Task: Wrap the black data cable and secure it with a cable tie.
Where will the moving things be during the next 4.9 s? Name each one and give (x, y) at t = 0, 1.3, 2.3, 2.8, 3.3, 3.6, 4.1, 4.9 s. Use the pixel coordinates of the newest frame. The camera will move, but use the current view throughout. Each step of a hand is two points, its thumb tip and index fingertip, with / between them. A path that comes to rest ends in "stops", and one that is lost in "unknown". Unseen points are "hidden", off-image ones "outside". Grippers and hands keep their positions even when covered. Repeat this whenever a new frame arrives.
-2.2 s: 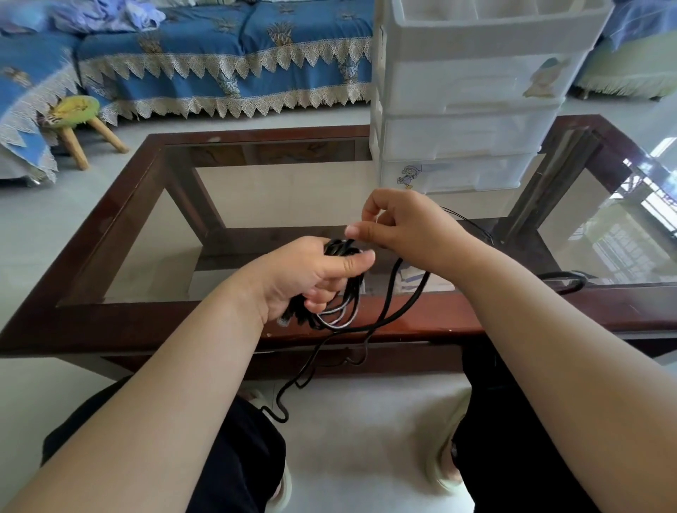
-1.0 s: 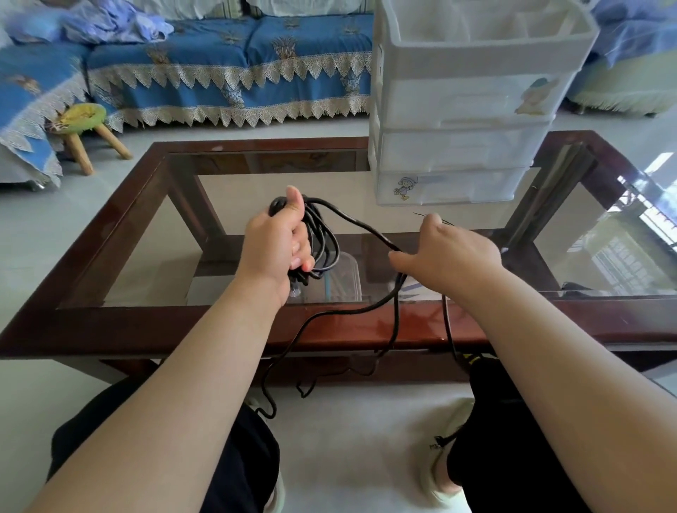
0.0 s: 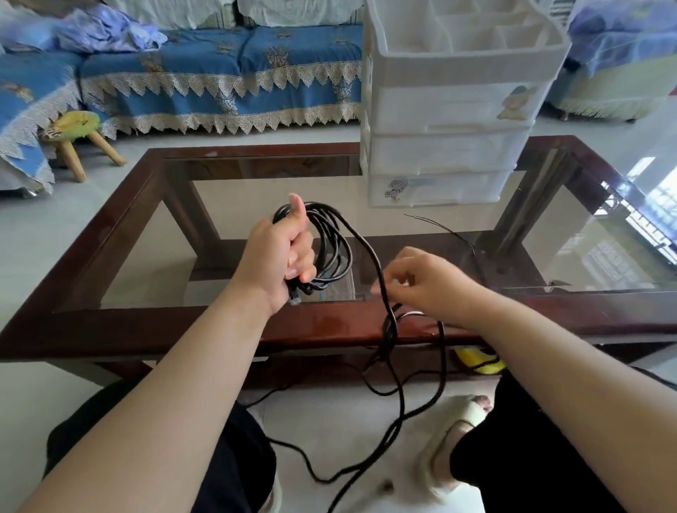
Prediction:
black data cable: (326, 245) (286, 226) (272, 219) (244, 243) (265, 277) (294, 283) (311, 261) (355, 266)
left hand: (301, 193)/(316, 222) (264, 181)/(271, 224) (232, 177)/(249, 219) (190, 194)/(221, 219) (227, 218)/(247, 246) (283, 227)/(274, 257) (283, 198)/(286, 237) (297, 184)/(320, 236)
right hand: (372, 290)/(379, 292) (413, 234)/(430, 248) (384, 353)/(392, 370) (385, 309)/(378, 276) (442, 218)/(425, 197) (524, 171)/(514, 140) (369, 352)/(374, 313) (416, 214)/(404, 249)

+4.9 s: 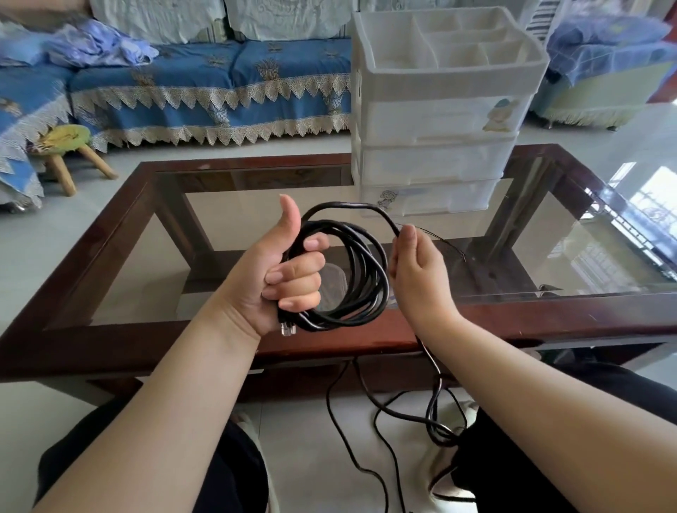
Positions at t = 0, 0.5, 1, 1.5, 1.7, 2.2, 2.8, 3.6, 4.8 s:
black data cable: (349, 275) (324, 247) (252, 229) (298, 234) (303, 234) (338, 308) (338, 332) (321, 273) (291, 244)
left hand: (290, 196)/(314, 247) (268, 190)/(285, 225) (194, 204)/(210, 221) (286, 198)/(299, 239) (322, 216)/(320, 255) (336, 237)/(321, 289) (360, 311)/(333, 311) (305, 224)/(284, 250) (261, 216)/(247, 234)
right hand: (407, 223)/(396, 257) (365, 248)/(358, 285) (336, 307)/(331, 296) (320, 317)/(321, 310) (324, 290)/(316, 287) (313, 279)/(339, 252) (332, 282)/(354, 282) (367, 241)/(365, 264) (384, 223)/(350, 270)

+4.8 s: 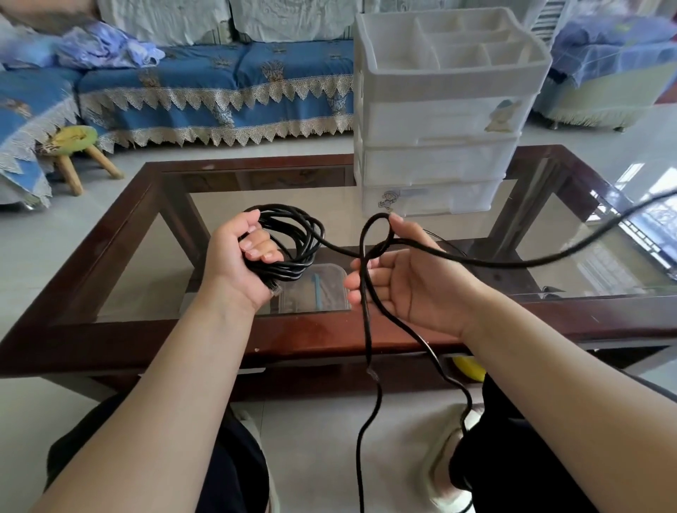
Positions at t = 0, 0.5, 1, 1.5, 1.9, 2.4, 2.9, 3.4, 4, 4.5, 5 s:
black data cable: (291, 243) (283, 249) (281, 255) (294, 261) (284, 239) (289, 243) (255, 228) (257, 243) (290, 270) (290, 271) (287, 262)
left hand: (262, 216)/(248, 234) (256, 225)/(241, 243) (256, 229)/(241, 246) (269, 227)/(254, 245) (246, 208)/(233, 230) (254, 211)/(238, 232) (215, 209)/(203, 232) (226, 225)/(210, 244) (265, 247)/(253, 261) (270, 239)/(252, 252) (245, 218)/(243, 247)
right hand: (383, 223)/(349, 270) (384, 230)/(377, 233) (387, 239)/(385, 232) (423, 209)/(412, 220) (407, 269)/(419, 298) (376, 259)/(375, 264) (378, 305)/(357, 307) (349, 342)/(362, 330) (296, 383)/(296, 358) (405, 211)/(396, 230) (342, 305)/(352, 301)

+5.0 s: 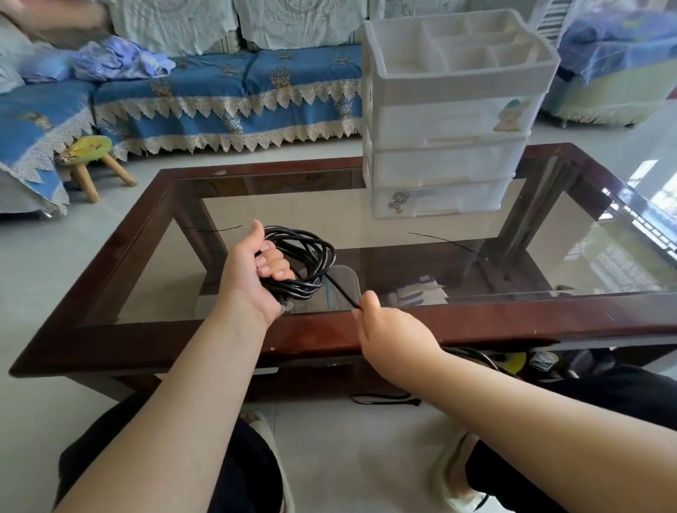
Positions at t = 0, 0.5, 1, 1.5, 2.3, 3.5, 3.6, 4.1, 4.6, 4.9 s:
black data cable: (303, 262) (324, 276) (316, 313) (353, 302) (312, 272) (357, 284) (358, 280) (251, 235) (326, 264) (334, 304)
left hand: (261, 221)/(261, 249) (309, 212)/(310, 261) (340, 234)/(326, 280) (357, 246)/(358, 291) (326, 266)/(315, 274) (318, 219)/(329, 268) (305, 208)/(327, 258) (171, 203)/(213, 231) (329, 212)/(324, 259) (332, 224)/(340, 299)
right hand: (356, 304)/(366, 301) (341, 321)/(336, 319) (327, 332)/(320, 298) (348, 314)/(359, 280) (391, 265)/(407, 284) (392, 229)/(392, 245) (381, 250)/(386, 264) (345, 324)/(351, 317) (316, 309)/(335, 308) (323, 292)/(359, 275)

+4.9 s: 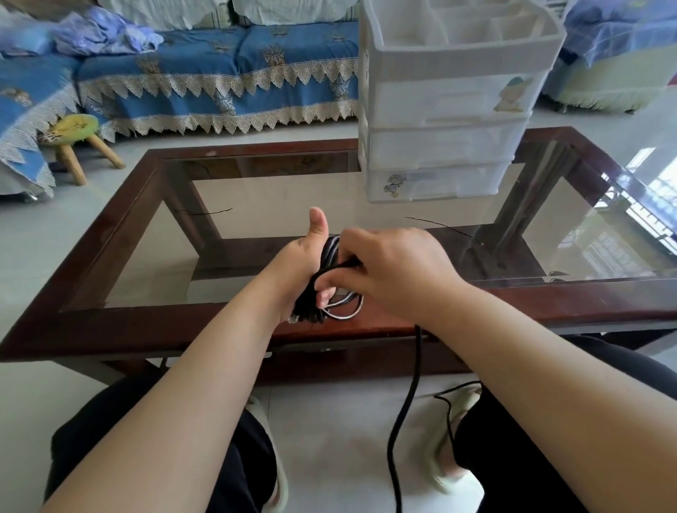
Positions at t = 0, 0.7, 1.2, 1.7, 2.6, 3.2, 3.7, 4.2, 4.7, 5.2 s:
black data cable: (326, 288) (362, 284) (361, 279) (315, 233) (287, 239) (348, 320) (366, 315) (369, 311) (381, 306) (381, 298)
left hand: (325, 204)/(332, 282) (370, 251)/(350, 282) (326, 200)/(356, 272) (270, 189)/(277, 214) (260, 189)/(265, 220) (360, 248)/(350, 289) (346, 229)/(359, 283) (382, 286)/(381, 289) (392, 284)/(382, 289) (392, 265)/(399, 283)
right hand: (314, 275)/(352, 258) (352, 227)/(389, 237) (355, 201)/(382, 227) (368, 224)/(361, 229) (330, 287)/(323, 286) (323, 293)/(344, 247) (334, 269)/(357, 244) (344, 256)/(366, 246) (360, 248)/(375, 246) (375, 237)/(390, 237)

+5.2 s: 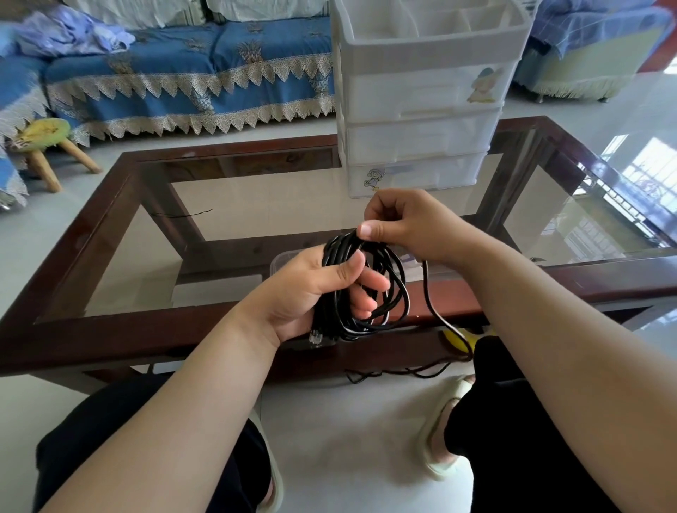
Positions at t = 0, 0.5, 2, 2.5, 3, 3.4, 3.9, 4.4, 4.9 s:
black data cable: (360, 291) (346, 264) (292, 296) (324, 301) (326, 287) (306, 243) (230, 227) (264, 231) (302, 284)
left hand: (368, 258)/(377, 275) (300, 195)/(315, 242) (297, 227)/(318, 259) (328, 247)/(325, 278) (346, 250)/(316, 281) (234, 182)/(264, 229) (144, 189)/(183, 221) (228, 172)/(248, 227) (309, 203)/(318, 262)
right hand: (351, 231)/(367, 230) (362, 214)/(366, 241) (295, 274)/(290, 252) (314, 246)/(336, 237) (336, 214)/(338, 213) (331, 220)/(354, 240) (332, 276)/(326, 270) (302, 282)/(291, 275) (299, 290)/(324, 246)

